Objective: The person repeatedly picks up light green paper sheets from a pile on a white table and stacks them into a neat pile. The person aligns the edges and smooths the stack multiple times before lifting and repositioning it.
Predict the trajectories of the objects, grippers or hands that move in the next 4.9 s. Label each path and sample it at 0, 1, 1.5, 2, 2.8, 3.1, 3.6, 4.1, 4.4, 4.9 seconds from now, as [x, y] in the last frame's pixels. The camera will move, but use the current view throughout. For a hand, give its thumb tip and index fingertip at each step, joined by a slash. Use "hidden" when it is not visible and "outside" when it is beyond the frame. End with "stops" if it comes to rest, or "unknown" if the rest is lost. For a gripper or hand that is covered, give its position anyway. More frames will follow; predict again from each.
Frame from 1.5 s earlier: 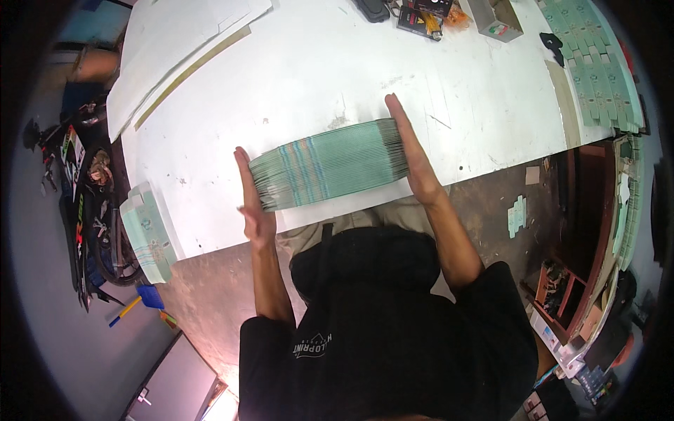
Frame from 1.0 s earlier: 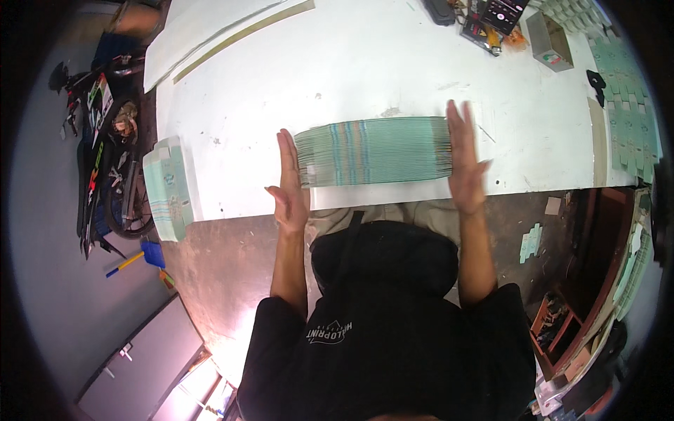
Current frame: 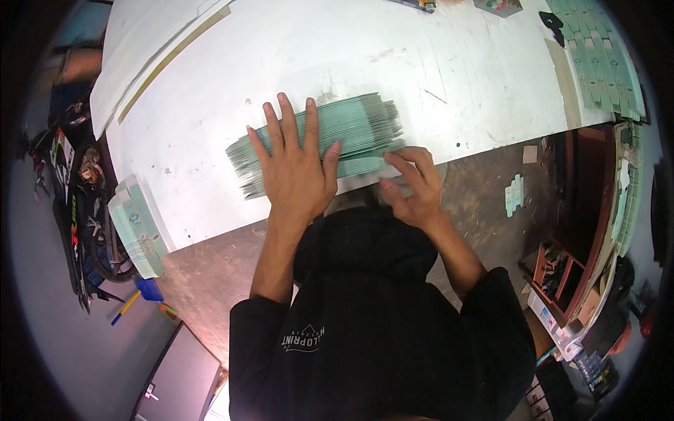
stack of light green carton blanks: [318, 144] [317, 144] [315, 145] [314, 142] [316, 148] [302, 146] [300, 144] [305, 151] [306, 159] [160, 224]
right hand: [379, 179]/[387, 150] [392, 150]/[388, 140] [392, 146]/[394, 148] [401, 150]/[400, 151] [422, 142]/[407, 92] [388, 131]/[379, 73] [417, 107]/[393, 62] [431, 99]/[412, 77] [398, 62]/[386, 49] [219, 55]/[221, 23]

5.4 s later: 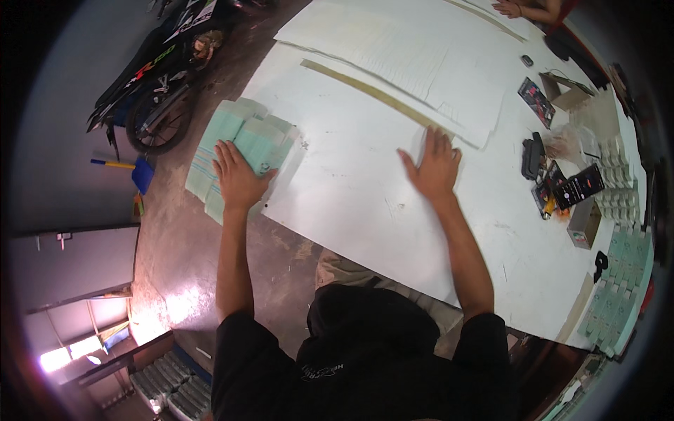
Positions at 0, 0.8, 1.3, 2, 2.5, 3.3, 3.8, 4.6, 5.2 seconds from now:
fanned white paper sheets: [390, 61] [401, 161] [392, 167] [389, 168] [447, 174] [514, 326] [531, 315] [547, 311] [547, 311]
yellow board: [379, 95] [346, 173] [329, 162] [324, 164] [392, 141] [545, 297] [505, 369] [549, 373] [630, 270]
left hand: [272, 171]/[224, 143] [336, 195]/[324, 188] [319, 172]/[327, 175] [313, 186]/[319, 183] [361, 149]/[368, 146] [533, 275]/[523, 268] [536, 206]/[531, 199] [527, 316]/[524, 316] [560, 215]/[564, 208]
right hand: [401, 152]/[432, 129] [456, 240]/[471, 231] [463, 231]/[455, 226] [480, 133]/[441, 129] [576, 211]/[554, 173] [509, 366]/[517, 352] [524, 367]/[529, 356] [533, 420]/[543, 407] [573, 292]/[585, 277]

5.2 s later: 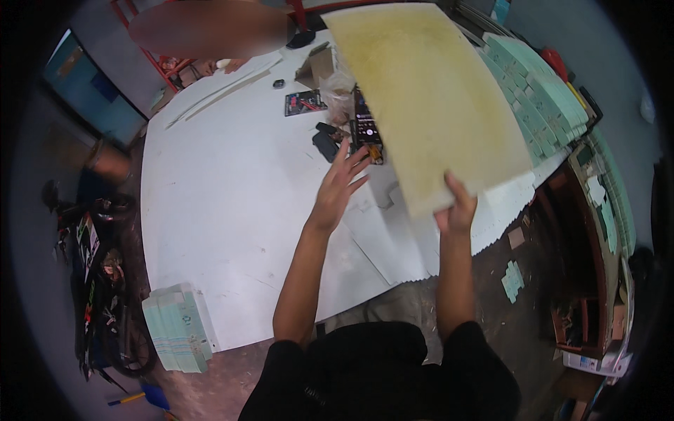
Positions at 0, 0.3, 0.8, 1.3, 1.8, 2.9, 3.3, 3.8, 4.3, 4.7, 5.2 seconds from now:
yellow board: [427, 100] [405, 32] [392, 35] stops
double bundle of light green cartons: hidden hidden hidden hidden [369, 340] [369, 347] [372, 343] [358, 364] [434, 388] [537, 377] [586, 306]
left hand: [339, 165]/[358, 149] [307, 242]/[310, 227] [286, 289]/[276, 282] [302, 286]/[288, 279] [332, 349]/[326, 345] [367, 355]/[338, 353] [372, 350]/[351, 341] [343, 371]/[340, 358] [417, 391]/[418, 371] [547, 397]/[535, 343] [599, 319]/[584, 268]
right hand: [447, 175]/[452, 150] [420, 44]/[419, 44] [414, 168]/[416, 194] [334, 333]/[339, 328] [394, 332]/[403, 328] [378, 351]/[399, 333] [379, 345]/[392, 328] [371, 380]/[376, 363] [454, 420]/[439, 385] [551, 395]/[541, 362] [599, 319]/[588, 287]

